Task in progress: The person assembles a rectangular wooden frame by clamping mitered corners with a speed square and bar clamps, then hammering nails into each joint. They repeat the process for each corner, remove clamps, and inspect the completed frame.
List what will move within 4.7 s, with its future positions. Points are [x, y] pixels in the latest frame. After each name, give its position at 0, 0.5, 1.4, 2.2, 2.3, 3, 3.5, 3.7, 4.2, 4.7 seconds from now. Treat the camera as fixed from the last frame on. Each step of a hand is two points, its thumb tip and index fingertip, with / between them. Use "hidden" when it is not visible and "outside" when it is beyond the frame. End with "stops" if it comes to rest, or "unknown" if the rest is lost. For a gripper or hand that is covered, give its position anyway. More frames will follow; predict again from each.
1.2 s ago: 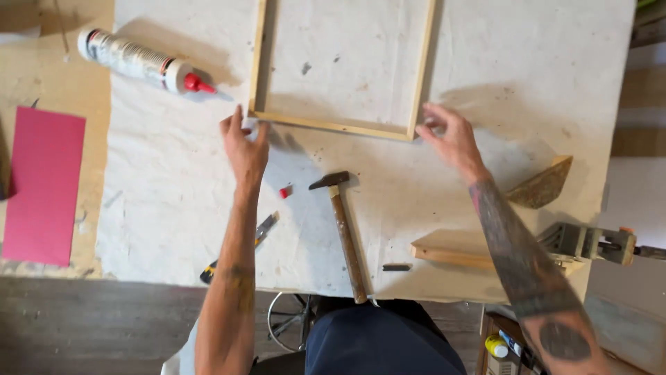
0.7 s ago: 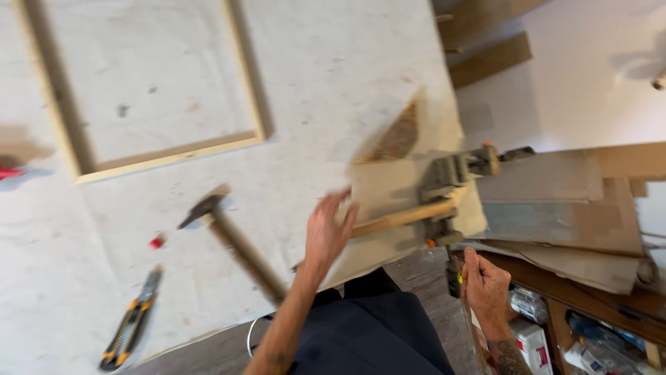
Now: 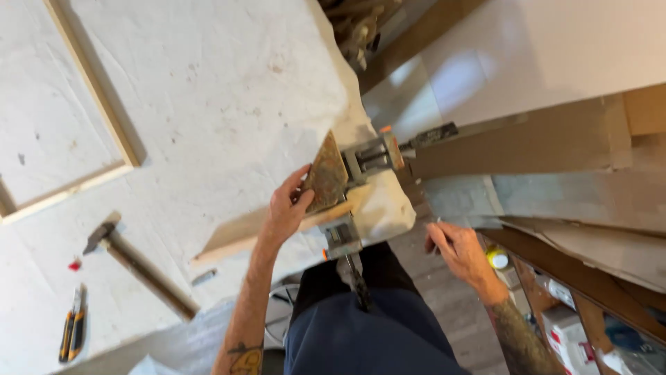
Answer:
loose wooden strip: [281, 233] [278, 238] [319, 216] [317, 221] stops
left hand: [310, 197]/[309, 172] [275, 253]/[276, 226] [333, 229]/[337, 210] [328, 228]/[342, 209] stops
right hand: [426, 232]/[431, 249] [404, 265]/[402, 259] [428, 180]/[430, 147] [431, 133]/[444, 156] [429, 139]/[440, 151] [443, 151]/[433, 128] [437, 130]/[445, 141] [443, 149]/[434, 135] [442, 156]/[431, 133] [436, 145]/[426, 136]

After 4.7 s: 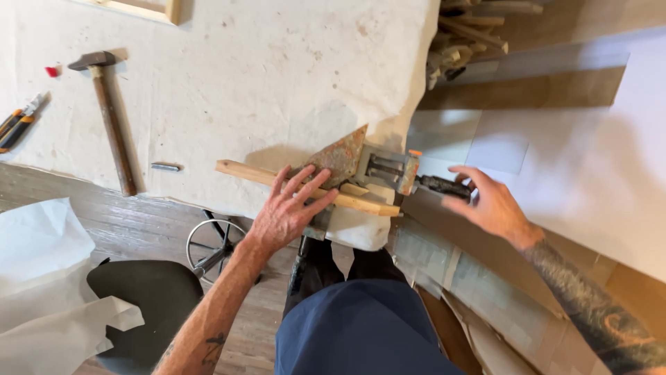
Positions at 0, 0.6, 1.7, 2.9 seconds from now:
rusty triangular metal square: [339, 157] [336, 162] [337, 152] [324, 157]
black clamp screw handle: [446, 187] [444, 177] [443, 169] [443, 169]
left hand: [314, 202]/[336, 193] [310, 220]/[305, 204] [319, 201]/[330, 195] [313, 204]/[323, 199]
right hand: [451, 192]/[448, 178] [459, 176]/[456, 191] [282, 291]/[314, 269] [299, 281]/[311, 277]

